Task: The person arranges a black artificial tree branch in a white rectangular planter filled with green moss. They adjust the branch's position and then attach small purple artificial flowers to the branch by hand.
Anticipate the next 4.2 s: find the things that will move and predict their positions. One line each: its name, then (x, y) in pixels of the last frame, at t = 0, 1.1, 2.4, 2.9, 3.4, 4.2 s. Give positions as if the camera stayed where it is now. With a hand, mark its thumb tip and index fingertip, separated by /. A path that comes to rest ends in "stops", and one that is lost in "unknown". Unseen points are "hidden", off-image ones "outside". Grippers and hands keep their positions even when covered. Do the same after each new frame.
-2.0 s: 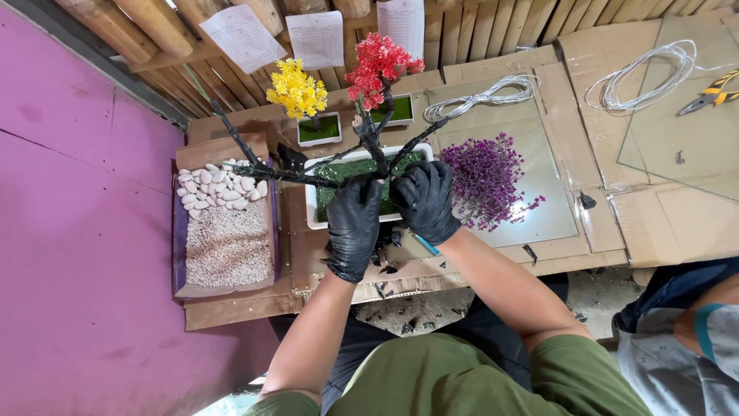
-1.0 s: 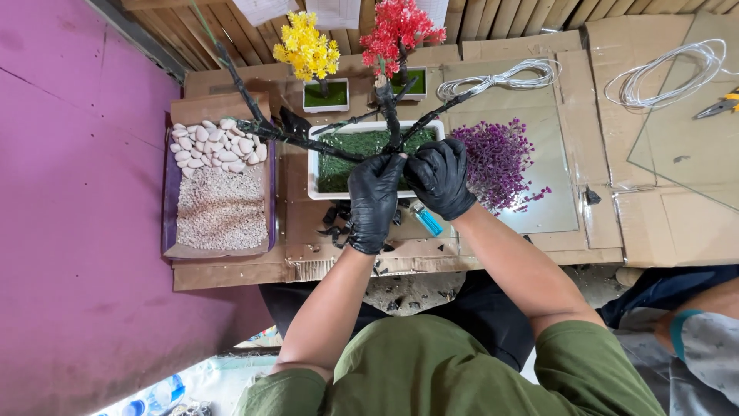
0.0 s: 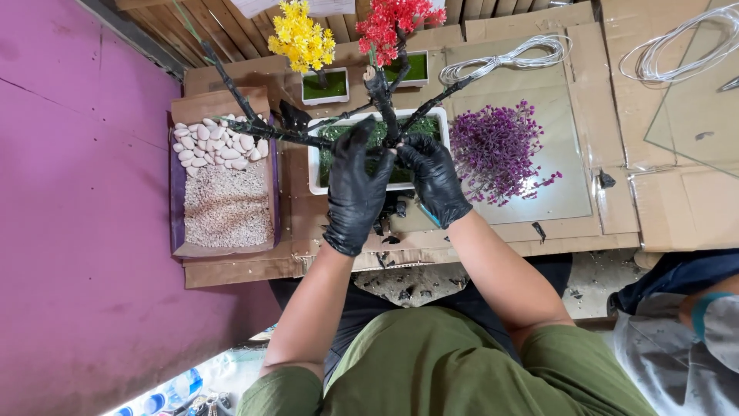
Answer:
blue lighter: (428, 214) hidden hidden (428, 205) (454, 208) (428, 145)
left hand: (389, 147)/(373, 127) (401, 136)/(389, 122) (396, 137)/(390, 122) (392, 136)/(390, 117) (393, 139)/(386, 123) (398, 140)/(388, 127)
right hand: (394, 143)/(398, 141) (388, 147)/(395, 143) (402, 201)/(403, 189) (423, 216)/(432, 193) (430, 201)/(440, 182) (394, 140)/(396, 137)

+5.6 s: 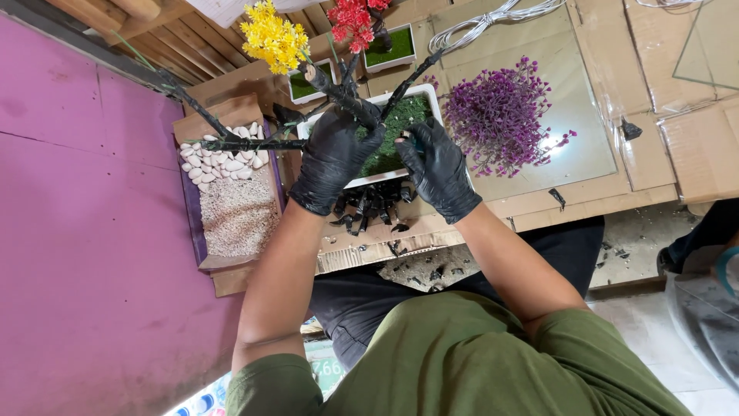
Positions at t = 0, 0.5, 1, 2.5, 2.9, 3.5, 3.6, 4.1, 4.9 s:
blue lighter: (413, 143) (412, 141) (410, 141) (394, 168) (423, 163) (403, 121) (400, 114) (386, 84) (389, 63)
left hand: (384, 130)/(370, 128) (382, 131)/(373, 127) (383, 130)/(373, 127) (381, 132)/(375, 121) (366, 134)/(371, 121) (383, 206)/(361, 186) (384, 205)/(362, 185) (385, 195)/(374, 186) (388, 195)/(381, 197)
right hand: (393, 142)/(404, 132) (399, 144)/(414, 132) (401, 144)/(413, 130) (375, 184)/(396, 121) (402, 177)/(413, 136) (401, 90)/(403, 76) (390, 87)/(387, 74) (377, 110)/(366, 81) (385, 88)/(364, 80)

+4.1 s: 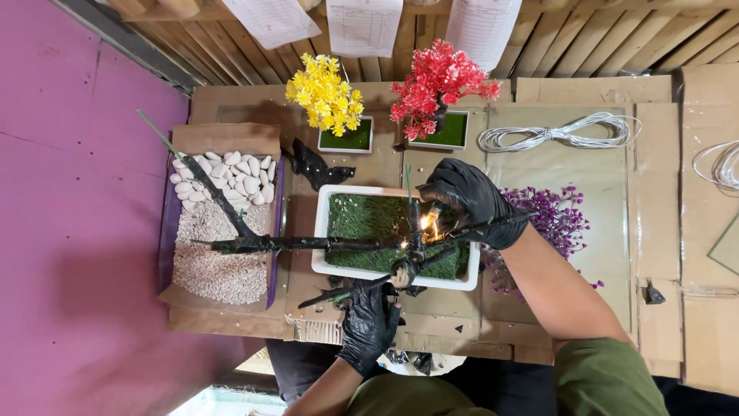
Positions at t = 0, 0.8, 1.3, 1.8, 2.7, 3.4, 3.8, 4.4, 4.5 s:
blue lighter: (445, 210) (465, 213) (454, 219) hidden hidden (467, 213) (469, 221) hidden hidden
left hand: (397, 301)/(386, 282) (398, 298)/(390, 294) (398, 298)/(387, 280) (397, 297)/(391, 296) (397, 298)/(390, 299) (397, 297)/(389, 294) (398, 303)/(380, 277) (396, 316)/(379, 288) (396, 320)/(377, 292)
right hand: (426, 236)/(422, 196) (452, 240)/(428, 217) (454, 246)/(425, 225) (450, 241)/(423, 208) (432, 237)/(422, 204) (459, 240)/(429, 221) (455, 244)/(432, 226) (446, 270)/(454, 250) (437, 283)/(443, 261)

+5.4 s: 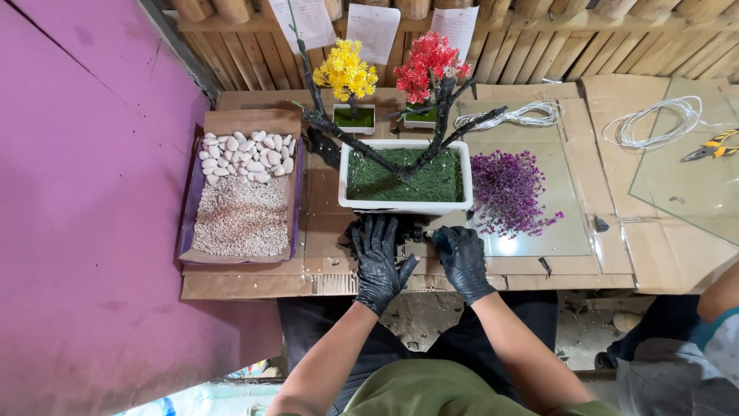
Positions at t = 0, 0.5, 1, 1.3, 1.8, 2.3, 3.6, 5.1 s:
black plastic scrap: hidden hidden hidden hidden (397, 239) (391, 238) (388, 239) (371, 244)
left hand: (420, 253)/(395, 220) (409, 254)/(399, 239) (430, 264)/(429, 268) (389, 245)/(394, 227) (393, 238)/(400, 227) (381, 234)/(381, 228) (346, 231)/(370, 214) (369, 250)/(376, 249)
right hand: (440, 251)/(441, 231) (426, 241)/(436, 239) (429, 241)/(433, 239) (439, 247)/(440, 242) (416, 247)/(419, 231) (415, 241)/(421, 223) (423, 237)/(416, 222) (449, 267)/(438, 267)

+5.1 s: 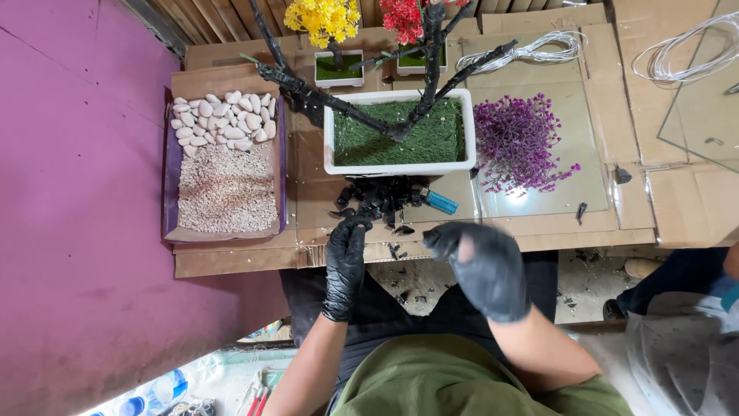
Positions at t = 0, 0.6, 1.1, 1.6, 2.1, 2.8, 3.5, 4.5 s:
pile of purple artificial flowers: (515, 142) (515, 142) (515, 142) (515, 142) (515, 142) (515, 142) (525, 123) (535, 134)
black plastic scrap: (363, 215) (373, 212) (421, 191) (401, 190) (396, 201) hidden hidden hidden
left hand: (361, 222)/(369, 220) (370, 219)/(379, 217) (433, 190)/(433, 190) (413, 187)/(411, 192) (408, 199)/(407, 202) (421, 202)/(426, 197) (555, 145)/(532, 103) (509, 134)/(488, 120)
right hand: (446, 246)/(434, 246) (437, 241)/(412, 228) (447, 248)/(427, 245) (434, 236)/(424, 231) (428, 213)/(437, 181) (519, 170)/(532, 157) (537, 122)/(543, 110) (574, 94)/(574, 85)

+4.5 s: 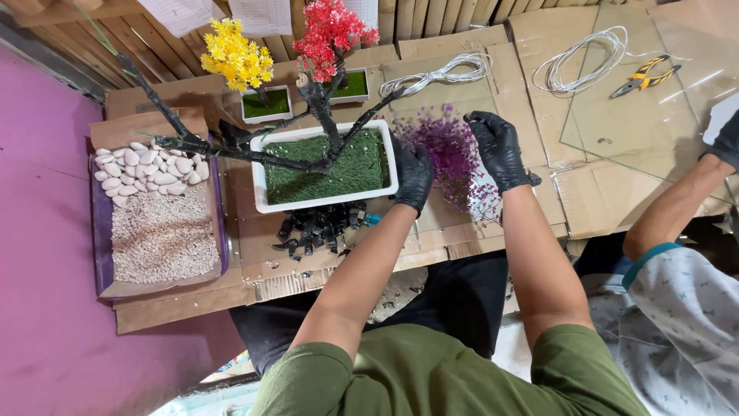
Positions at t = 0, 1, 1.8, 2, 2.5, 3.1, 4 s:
pile of purple artificial flowers: (448, 154) (455, 162) (422, 171) stops
purple flower sprig: hidden (494, 118) (444, 129) (400, 131) (369, 136) (505, 163) (468, 66)
left hand: (427, 155)/(408, 143) (453, 143)/(452, 141) (446, 128)/(440, 120) (420, 130)/(412, 123) (361, 150)/(355, 149) (355, 184)/(358, 176) (397, 94)/(398, 86)
right hand: (469, 121)/(468, 113) (512, 87)/(509, 80) (502, 111)/(482, 100) (508, 129)/(477, 109) (378, 187)/(395, 140) (420, 165)/(423, 153) (412, 83)/(412, 86)

